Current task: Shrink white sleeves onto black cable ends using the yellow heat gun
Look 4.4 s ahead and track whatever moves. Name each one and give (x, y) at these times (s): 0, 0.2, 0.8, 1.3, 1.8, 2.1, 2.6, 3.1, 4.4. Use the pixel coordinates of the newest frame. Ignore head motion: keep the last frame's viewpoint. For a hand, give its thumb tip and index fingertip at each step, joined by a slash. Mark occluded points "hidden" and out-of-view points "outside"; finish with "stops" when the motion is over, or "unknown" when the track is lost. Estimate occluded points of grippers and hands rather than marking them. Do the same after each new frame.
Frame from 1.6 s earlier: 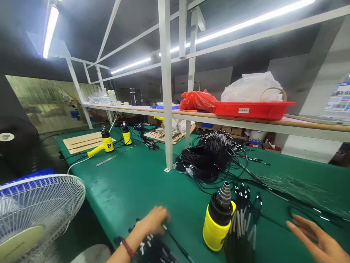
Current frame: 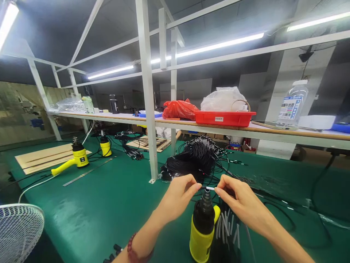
left hand: (201, 183)/(197, 194) (200, 184)/(198, 191) (199, 183)/(197, 187) (200, 184)/(198, 189) (199, 182)/(196, 194) (199, 184)/(198, 187) (197, 183)/(196, 189) (197, 178)/(191, 198) unknown
right hand: (215, 186)/(221, 197) (214, 187)/(219, 196) (216, 187)/(217, 198) (217, 188)/(216, 197) (217, 189)/(217, 196) (218, 190)/(216, 196) (215, 189)/(215, 195) (216, 188)/(218, 203) (251, 227)/(252, 225)

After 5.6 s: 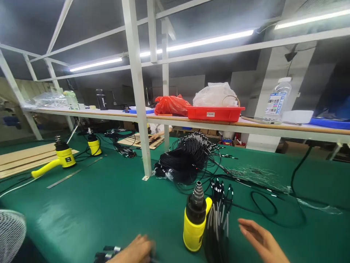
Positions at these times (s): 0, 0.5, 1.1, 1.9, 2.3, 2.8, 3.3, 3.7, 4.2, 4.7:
black cable with white sleeve: hidden (143, 241) (196, 202) (200, 183) stops

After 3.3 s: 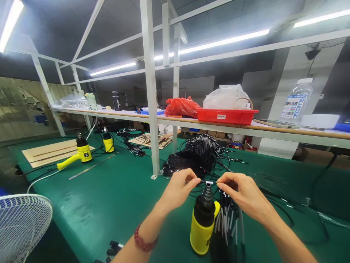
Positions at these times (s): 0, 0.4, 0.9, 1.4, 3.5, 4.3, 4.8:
right hand: (217, 182)/(218, 189) (217, 181)/(217, 191) (217, 182)/(216, 188) (217, 182)/(216, 187) (258, 214)/(251, 210) (221, 187)/(224, 202) (214, 181)/(226, 190)

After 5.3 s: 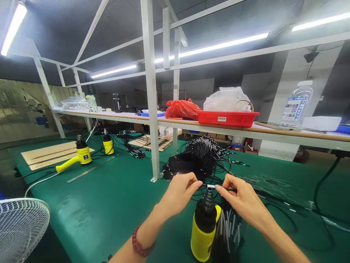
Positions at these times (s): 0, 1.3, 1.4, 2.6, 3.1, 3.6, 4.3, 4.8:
black cable with white sleeve: hidden hidden hidden hidden hidden hidden (207, 199) (210, 189)
left hand: (201, 181)/(196, 191) (201, 183)/(199, 186) (201, 181)/(199, 187) (198, 177)/(196, 192) (184, 200)/(185, 197) unknown
right hand: (216, 184)/(228, 193) (218, 188)/(219, 195) (219, 187)/(218, 196) (218, 185)/(220, 199) (237, 190)/(235, 189) (253, 222)/(249, 219) (221, 206)/(215, 206) (217, 186)/(225, 196)

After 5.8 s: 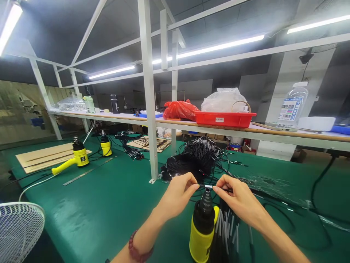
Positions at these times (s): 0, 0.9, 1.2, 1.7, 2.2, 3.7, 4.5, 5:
right hand: (214, 185)/(218, 193) (216, 187)/(216, 197) (216, 186)/(215, 196) (215, 187)/(215, 194) (214, 187)/(215, 196) (258, 196)/(251, 188) (217, 190)/(223, 202) (214, 185)/(221, 193)

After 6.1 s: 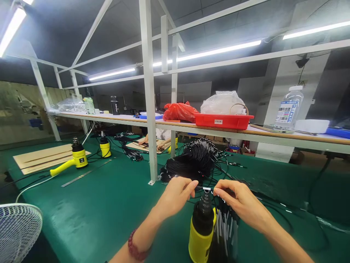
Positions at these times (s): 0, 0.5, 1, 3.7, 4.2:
left hand: (198, 181)/(194, 199) (199, 184)/(197, 192) (198, 183)/(197, 190) unknown

